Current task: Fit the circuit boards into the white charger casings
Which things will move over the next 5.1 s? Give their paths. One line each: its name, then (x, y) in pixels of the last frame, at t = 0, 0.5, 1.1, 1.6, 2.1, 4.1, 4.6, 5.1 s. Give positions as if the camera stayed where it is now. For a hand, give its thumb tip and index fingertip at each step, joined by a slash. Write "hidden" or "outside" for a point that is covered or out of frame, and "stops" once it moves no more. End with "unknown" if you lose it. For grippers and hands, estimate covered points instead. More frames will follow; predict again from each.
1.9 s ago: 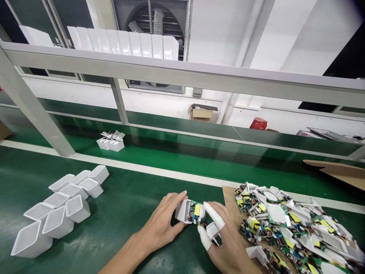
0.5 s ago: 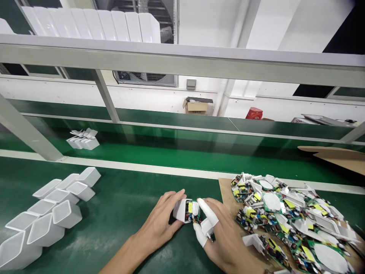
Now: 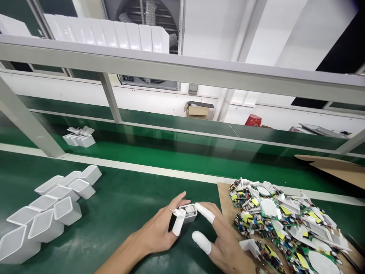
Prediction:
white charger casing: (189, 213) (183, 211) (182, 214) (183, 212) (186, 209) (203, 190) stops
circuit board with white plug cap: (186, 212) (178, 208) (184, 206) (179, 209) (191, 197) (204, 182) stops
white charger casing: (91, 174) (91, 174) (91, 174) (91, 174) (91, 174) (114, 169) (137, 183) (161, 198)
left hand: (179, 227)/(186, 192) (180, 226)/(174, 185) (182, 231)/(174, 184) (175, 212)/(178, 185) (186, 226)/(176, 186) (122, 169)/(121, 162) unknown
right hand: (196, 231)/(195, 206) (189, 217)/(177, 209) (193, 220)/(182, 215) (189, 218)/(182, 208) (195, 205)/(186, 203) (181, 253)/(167, 243) (259, 219)/(245, 201) (248, 201)/(243, 185)

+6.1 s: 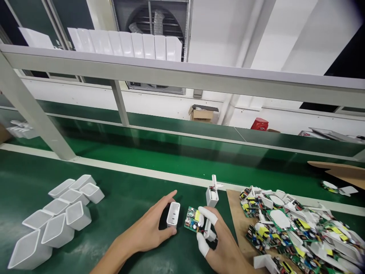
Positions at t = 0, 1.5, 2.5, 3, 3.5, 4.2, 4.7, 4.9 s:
white charger casing: (173, 215) (187, 220) (188, 221) (191, 223) (189, 227) (181, 230) (188, 225) (192, 227)
circuit board with white plug cap: (194, 220) (195, 223) (195, 224) (196, 225) (189, 216) (185, 215) (186, 218) (189, 217)
left hand: (171, 229)/(176, 192) (179, 226)/(191, 200) (180, 225)/(192, 200) (184, 228)/(195, 202) (184, 219)/(185, 195) (181, 209)/(185, 201) (182, 217)/(184, 196) (183, 222)/(179, 191)
right hand: (205, 233)/(199, 209) (207, 240)/(201, 210) (208, 242)/(201, 210) (206, 241)/(200, 210) (206, 230)/(197, 220) (194, 235)/(182, 221) (199, 234)/(185, 220) (200, 236)/(189, 221)

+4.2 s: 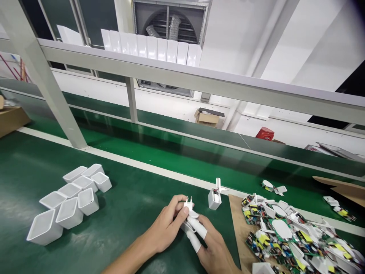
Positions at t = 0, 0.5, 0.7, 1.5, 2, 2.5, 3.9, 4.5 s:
white charger casing: (189, 224) (193, 222) (197, 224) (191, 221) (198, 221) (195, 219) (196, 223) (200, 224)
circuit board with white plug cap: (190, 212) (192, 215) (196, 213) (193, 213) (203, 207) (203, 206) (207, 207) (196, 214)
left hand: (186, 206)/(190, 199) (187, 213)/(190, 194) (189, 218)/(186, 189) (186, 206)/(187, 192) (198, 235)/(196, 197) (197, 230)/(197, 199) (199, 243)/(190, 193) (197, 232)/(195, 197)
right hand: (197, 232)/(187, 218) (201, 232)/(190, 217) (203, 234)/(194, 217) (200, 235)/(190, 220) (207, 218)/(197, 213) (206, 219)/(198, 211) (205, 221)/(199, 215) (206, 220)/(196, 215)

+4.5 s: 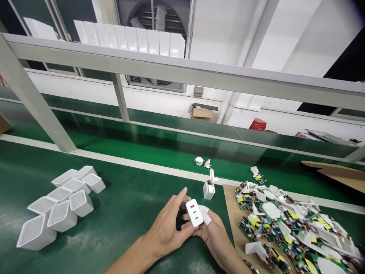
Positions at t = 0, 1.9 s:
white charger casing: (194, 214) (217, 187)
circuit board with white plug cap: (187, 205) (217, 182)
circuit board with white plug cap: (201, 162) (252, 175)
left hand: (191, 221)/(187, 189) (260, 182)/(264, 175)

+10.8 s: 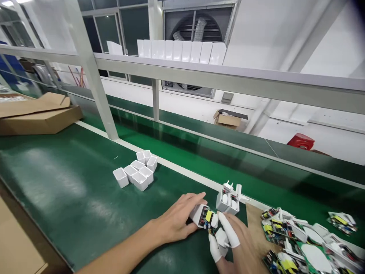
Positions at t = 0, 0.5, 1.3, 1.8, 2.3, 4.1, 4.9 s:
white charger casing: (198, 215) (200, 215) (203, 218) (203, 217) (203, 215) (209, 216) (208, 222)
circuit board with white plug cap: (209, 219) (209, 219) (214, 224) (209, 215) (204, 208) (210, 209) (203, 213)
left hand: (198, 222)/(207, 194) (198, 222)/(208, 194) (200, 230)/(209, 199) unknown

